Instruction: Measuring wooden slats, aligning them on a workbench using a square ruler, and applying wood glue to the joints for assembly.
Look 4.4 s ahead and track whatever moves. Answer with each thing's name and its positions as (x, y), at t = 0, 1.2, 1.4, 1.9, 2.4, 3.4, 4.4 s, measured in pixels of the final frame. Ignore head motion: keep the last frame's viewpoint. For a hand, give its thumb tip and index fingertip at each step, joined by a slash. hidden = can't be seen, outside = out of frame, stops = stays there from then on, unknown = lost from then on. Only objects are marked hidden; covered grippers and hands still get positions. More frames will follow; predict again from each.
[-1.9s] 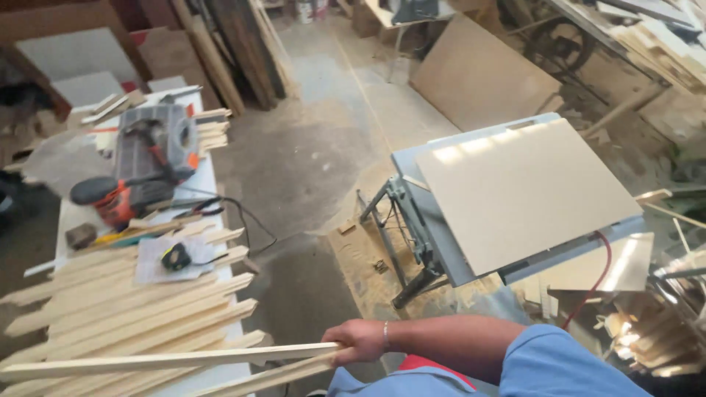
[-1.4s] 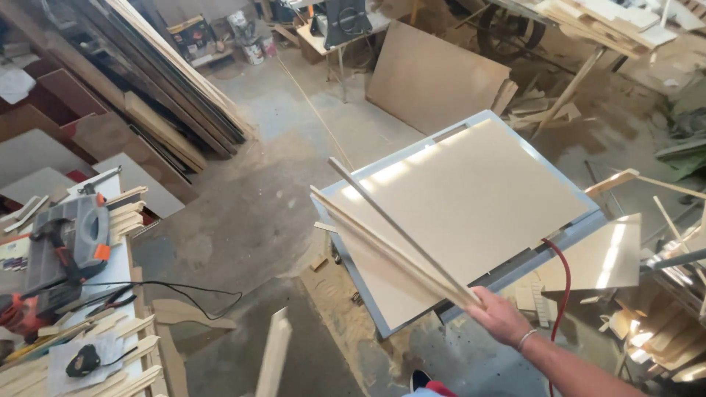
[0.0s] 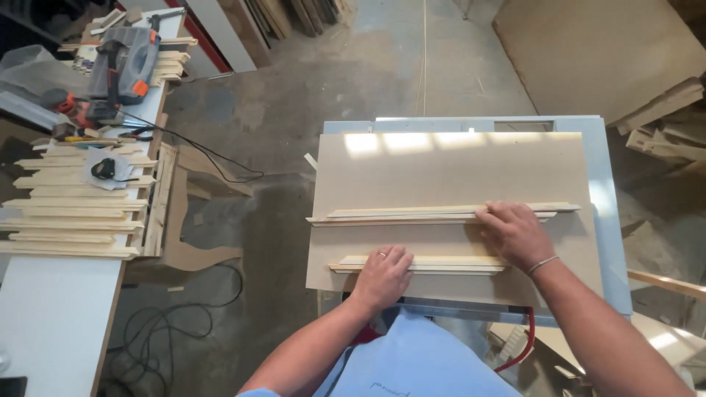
long mitered wooden slat: (453, 210) (451, 211) (451, 215) (485, 239) (498, 251) (508, 251) (578, 249)
long mitered wooden slat: (431, 218) (437, 219) (443, 225) (460, 222) (464, 222) (480, 219) (480, 219)
short mitered wooden slat: (417, 268) (444, 190) (444, 190) (444, 190) (444, 190) (444, 190) (333, 194)
short mitered wooden slat: (425, 260) (458, 180) stops
left hand: (412, 272)/(411, 259) (317, 223)/(315, 217) (324, 237)/(324, 232) (353, 238)/(348, 238) (347, 225)/(346, 226) (355, 207)/(354, 202) (314, 251)/(308, 260)
right hand: (483, 231)/(481, 214) (448, 226)/(447, 210) (441, 238)/(443, 219) (514, 248)/(516, 243) (526, 263)/(520, 249) (534, 261)/(537, 250) (537, 268)/(550, 251)

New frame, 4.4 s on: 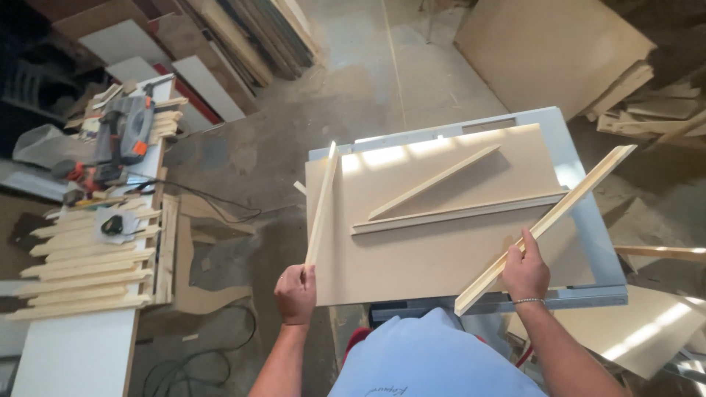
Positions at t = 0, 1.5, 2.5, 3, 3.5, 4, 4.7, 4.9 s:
long mitered wooden slat: (547, 225) (492, 251) (459, 239) (456, 240) (455, 240) (457, 241) (469, 235) (482, 223)
short mitered wooden slat: (321, 212) (326, 223) (332, 220) stops
left hand: (310, 266)/(306, 275) (356, 291)/(353, 272) stops
right hand: (515, 249)/(525, 232) (408, 274)/(433, 267) (386, 282)/(404, 265) (380, 281)/(386, 275) (379, 281)/(389, 278) (379, 282)/(389, 277) (392, 270)/(402, 264) (408, 244)/(418, 235)

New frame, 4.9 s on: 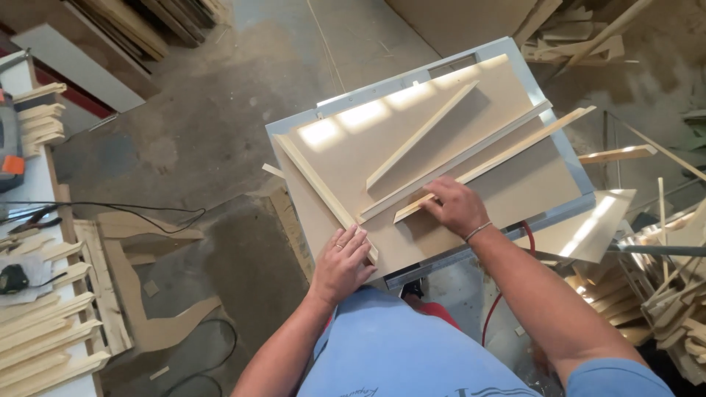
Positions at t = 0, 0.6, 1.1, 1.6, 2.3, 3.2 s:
long mitered wooden slat: (457, 160) (434, 165) (520, 217) (493, 204) (479, 207) (475, 206)
left hand: (377, 268)/(371, 246) (373, 271)/(368, 248) (378, 278)/(374, 246) (399, 261)/(385, 260) (371, 271)/(366, 245) (372, 273)/(365, 247)
right hand: (420, 202)/(426, 190) (449, 161)/(438, 159) (474, 223)/(495, 219) (436, 238)/(443, 219) (397, 260)/(395, 253) (394, 262)/(391, 253)

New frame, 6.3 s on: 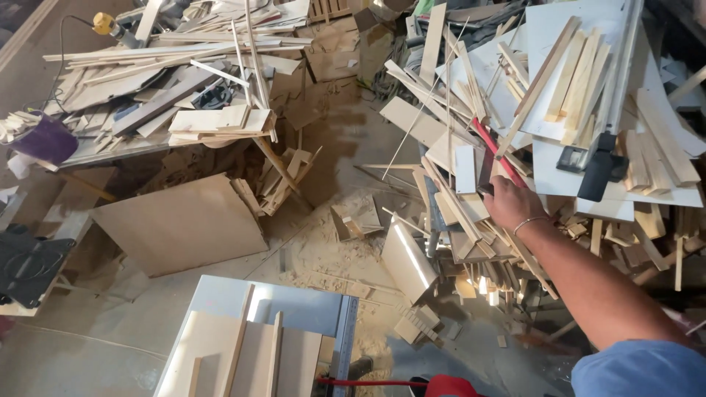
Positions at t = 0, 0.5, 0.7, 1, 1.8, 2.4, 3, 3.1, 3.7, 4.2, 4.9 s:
long mitered wooden slat: (274, 369) (274, 369) (274, 369) (274, 369) (274, 369) outside outside outside outside outside outside
metal try square with dark handle: (487, 176) (486, 173) (467, 183) (410, 208) outside outside outside outside outside outside outside
right hand: (488, 197)/(497, 187) (473, 200)/(487, 188) (457, 215)/(468, 200) (415, 255)/(421, 232) outside outside outside outside outside outside outside

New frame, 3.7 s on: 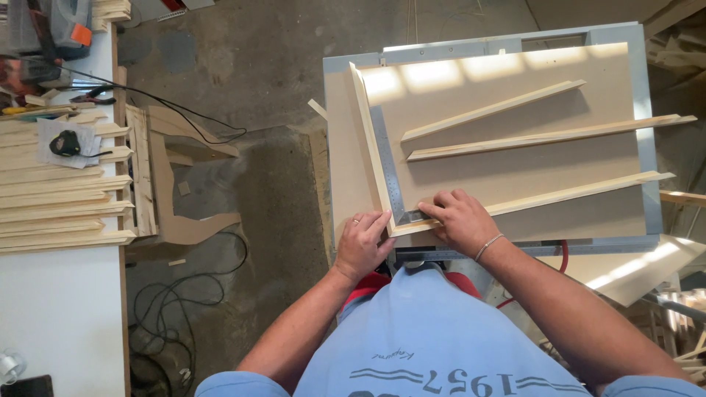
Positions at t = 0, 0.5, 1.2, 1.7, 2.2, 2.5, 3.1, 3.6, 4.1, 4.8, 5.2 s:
right hand: (434, 229)/(422, 207) (434, 230)/(421, 208) (418, 235)/(417, 207) (414, 236)/(410, 209) (413, 236)/(410, 211) (412, 233)/(409, 209) (411, 235)/(408, 208) (413, 237)/(408, 210) stops

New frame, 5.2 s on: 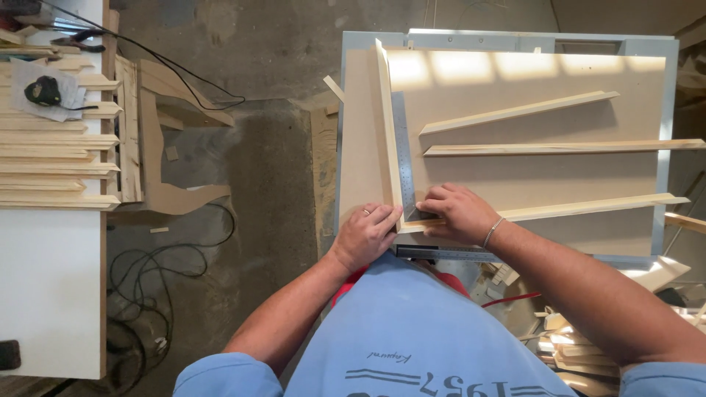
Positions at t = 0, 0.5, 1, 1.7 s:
short mitered wooden slat: (389, 133) (391, 132) (389, 138) (397, 146)
left hand: (396, 233)/(402, 209) (396, 233)/(404, 210) (401, 239)/(403, 211) (415, 235)/(408, 212)

